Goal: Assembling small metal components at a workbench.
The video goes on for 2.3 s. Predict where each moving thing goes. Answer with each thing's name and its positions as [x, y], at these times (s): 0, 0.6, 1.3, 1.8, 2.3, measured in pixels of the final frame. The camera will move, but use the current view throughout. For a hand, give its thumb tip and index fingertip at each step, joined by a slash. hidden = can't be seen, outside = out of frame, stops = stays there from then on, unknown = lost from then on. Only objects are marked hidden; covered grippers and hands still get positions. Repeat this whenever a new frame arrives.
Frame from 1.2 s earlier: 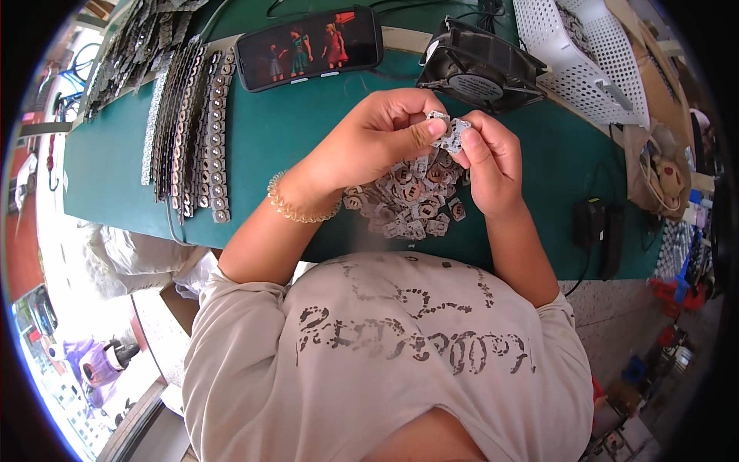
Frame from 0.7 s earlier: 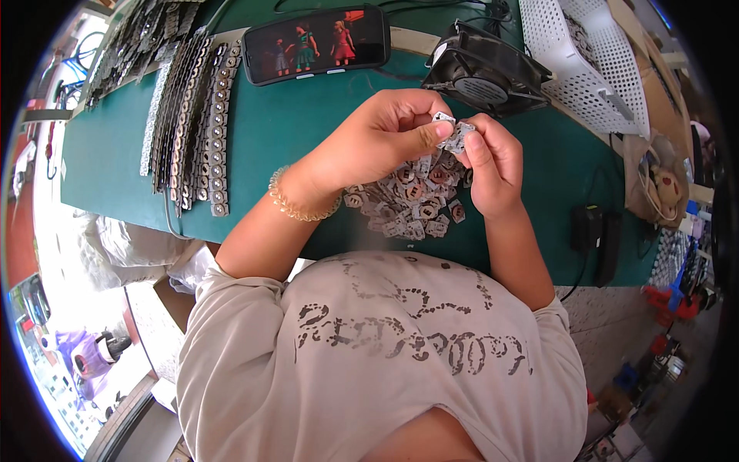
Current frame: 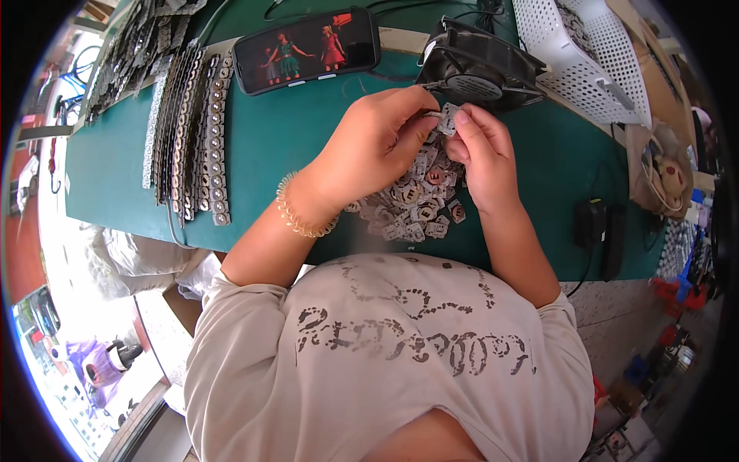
left hand: [433, 124]/[431, 115] [425, 122]/[423, 115] [424, 120]/[424, 112] [426, 120]/[431, 113] [446, 132]/[456, 134]

